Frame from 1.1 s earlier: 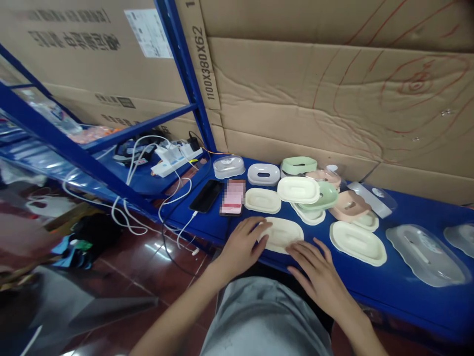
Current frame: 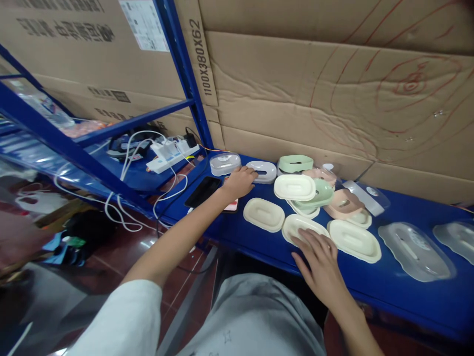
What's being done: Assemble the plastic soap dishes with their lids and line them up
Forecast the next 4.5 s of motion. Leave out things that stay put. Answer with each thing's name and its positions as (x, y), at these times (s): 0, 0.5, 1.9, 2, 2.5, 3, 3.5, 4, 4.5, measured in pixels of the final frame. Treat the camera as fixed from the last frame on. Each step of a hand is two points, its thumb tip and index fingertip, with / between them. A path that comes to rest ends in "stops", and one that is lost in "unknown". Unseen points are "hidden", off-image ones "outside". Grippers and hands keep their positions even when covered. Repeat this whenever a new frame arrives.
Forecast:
grey slotted soap dish insert: (261, 172) (260, 199) (269, 230) (270, 230) (268, 230) (266, 228) (266, 231) (262, 231) (259, 231)
small clear soap dish lid: hidden (259, 169) (259, 169) (259, 169) (256, 168) (257, 182) (268, 225) (264, 226) (261, 225)
left hand: (253, 184)/(257, 178) (250, 207)/(255, 204) (263, 247)/(266, 235) (263, 246)/(266, 236) (264, 247)/(266, 235) (262, 246)/(263, 225) (262, 246)/(256, 215) (259, 245)/(258, 220) (257, 244)/(256, 216)
right hand: (296, 255)/(290, 239) (279, 250)/(271, 233) (297, 248)/(288, 234) (309, 232)/(299, 219) (254, 179)/(250, 159) (254, 196)/(256, 168) (270, 235)/(273, 212) (265, 246)/(258, 222) (264, 247)/(257, 223)

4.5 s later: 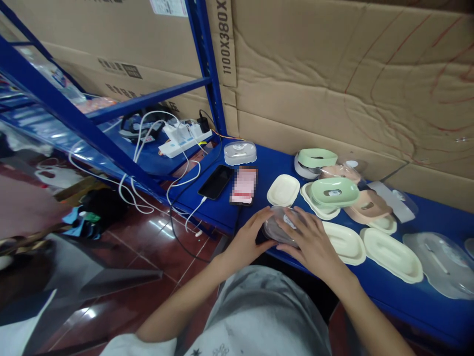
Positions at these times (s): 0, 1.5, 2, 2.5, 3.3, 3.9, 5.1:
grey slotted soap dish insert: (281, 228) (425, 213) (432, 212) (439, 211) stops
small clear soap dish lid: (281, 222) (425, 209) (433, 209) (440, 208) stops
small cream soap dish base: (283, 191) (284, 191) (286, 214) (289, 217) (285, 214) (287, 216) (288, 218)
green slotted soap dish insert: (334, 192) (334, 192) (334, 192) (334, 192) (335, 188) (332, 191) (319, 201)
left hand: (273, 240)/(275, 212) (293, 241)/(296, 215) (282, 233)/(279, 225) (279, 231)/(279, 227) (276, 228)/(278, 225) (277, 229)/(279, 226) (276, 231)/(279, 214)
right hand: (281, 245)/(275, 219) (399, 222)/(450, 199) unknown

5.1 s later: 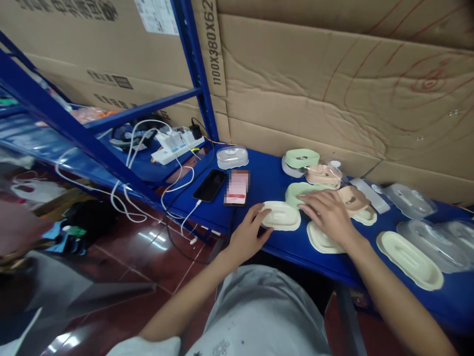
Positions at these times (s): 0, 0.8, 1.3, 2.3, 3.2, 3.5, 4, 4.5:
large cream soap dish base: (327, 237) (327, 237) (329, 232) (338, 227) (352, 229) stops
green slotted soap dish insert: (302, 195) (279, 211) (280, 210) (281, 213) (284, 218) (281, 215) (281, 214) (276, 190)
small clear soap dish lid: hidden hidden hidden hidden (283, 212) (281, 211) (281, 210) (277, 186)
left hand: (269, 228)/(270, 211) (267, 226)/(271, 216) (268, 226)/(272, 218) (270, 228)/(271, 220) (270, 228)/(271, 207) (269, 229)/(272, 212) (270, 226)/(271, 211) (264, 197)/(269, 186)
right hand: (301, 206)/(297, 200) (289, 228)/(278, 215) (335, 245)/(331, 226) (341, 237)/(338, 224) (296, 224)/(289, 209) (295, 231)/(282, 216) (294, 227)/(283, 209) (302, 213)/(299, 192)

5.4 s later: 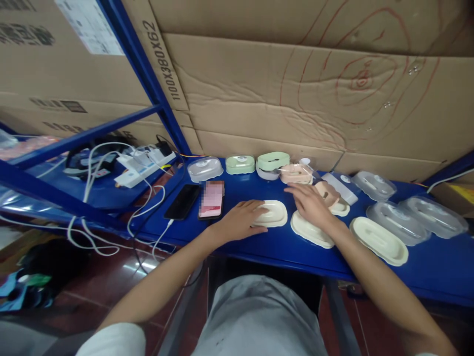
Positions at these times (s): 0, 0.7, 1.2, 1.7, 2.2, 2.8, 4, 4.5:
small cream soap dish base: (270, 214) (263, 202) (264, 207) (265, 210) hidden hidden hidden hidden
green slotted soap dish insert: (273, 160) (280, 187) (265, 196) (264, 199) (261, 196) (263, 193) (262, 192) (244, 168)
small clear soap dish lid: hidden hidden hidden (293, 170) (260, 191) (263, 188) (263, 187) (243, 164)
left hand: (266, 228)/(269, 211) (260, 216)/(264, 182) (264, 214)/(269, 193) (259, 211)/(262, 178) (255, 206)/(257, 175) (258, 206)/(261, 179) (258, 207)/(261, 180) (238, 181)/(236, 157)
right hand: (296, 197)/(283, 190) (282, 198)/(281, 191) (270, 210)/(258, 205) (282, 174)/(280, 166) (277, 200)/(270, 192) (275, 199)/(268, 192) (279, 199)/(265, 187) (278, 194)/(271, 180)

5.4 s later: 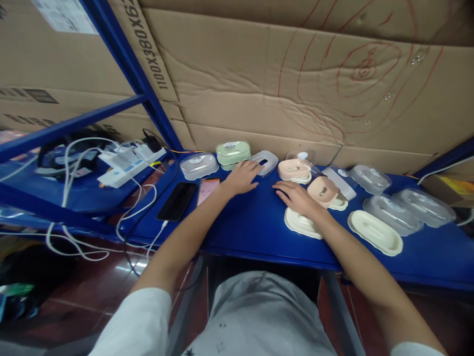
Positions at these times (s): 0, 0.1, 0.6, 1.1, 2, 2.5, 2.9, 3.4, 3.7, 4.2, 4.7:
grey slotted soap dish insert: (264, 162) (266, 162) (262, 170) (269, 195) (263, 168) stops
small clear soap dish lid: hidden hidden hidden (268, 201) (273, 202) (268, 193) (270, 189) (266, 165) stops
pink slotted soap dish insert: (294, 169) (294, 169) (294, 169) (293, 172) (298, 169) (294, 173) (296, 166) (306, 168) (314, 166) (295, 173) (301, 174)
small cream soap dish base: (297, 180) (297, 180) (297, 180) (297, 180) (297, 180) (297, 180) (297, 180) (297, 180) (294, 181) (278, 194) (274, 195)
left hand: (259, 183)/(266, 170) (263, 184)/(266, 175) (254, 162)/(248, 166) (262, 179)/(260, 179) (257, 178)/(256, 163) (266, 210)/(269, 200) (266, 200)/(267, 199) (261, 176)/(267, 173) (265, 182)/(270, 180) (266, 202)/(264, 199) (264, 203)/(268, 191)
right hand: (278, 192)/(270, 187) (278, 191)/(271, 188) (281, 189)/(274, 176) (290, 180)/(286, 175) (294, 187)/(294, 171) (295, 180)/(294, 179) (307, 166)/(304, 165) (308, 173)/(302, 170) (296, 189)/(296, 184) (290, 188)/(284, 180) (301, 185)/(298, 180)

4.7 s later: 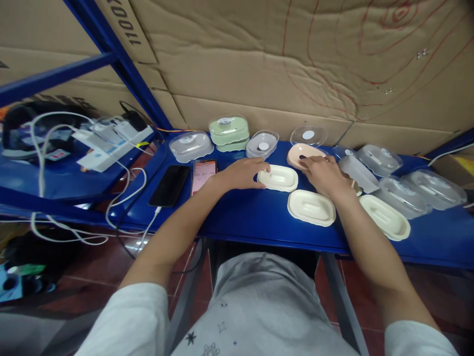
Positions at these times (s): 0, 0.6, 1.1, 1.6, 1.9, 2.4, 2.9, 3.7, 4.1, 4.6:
grey slotted soap dish insert: (261, 146) (261, 146) (261, 146) (261, 146) (261, 146) (261, 146) (261, 146) (261, 146) (262, 145) (267, 157)
pink slotted soap dish insert: (305, 155) (276, 167) (275, 173) (274, 174) (271, 173) (270, 173) (271, 171) (274, 171) (279, 170) (314, 153)
small clear soap dish lid: hidden (313, 156) (312, 153) (296, 156) (272, 169) (270, 168) (272, 167) (275, 167) (280, 166) (314, 149)
left hand: (264, 187)/(268, 174) (263, 181)/(272, 174) (262, 183)/(266, 179) (265, 186)/(271, 163) (265, 186)/(275, 159) (261, 184)/(269, 161) (261, 180)/(268, 158) (268, 184)/(272, 161) (267, 164)/(268, 151) (263, 155)/(259, 157)
right hand: (305, 168)/(301, 161) (279, 182)/(269, 177) (314, 164)/(312, 149) (301, 164)/(296, 152) (279, 180)/(272, 166) (278, 181)/(264, 170) (279, 181)/(265, 170) (280, 182)/(268, 164) (285, 179)/(274, 164) (295, 167)/(285, 151)

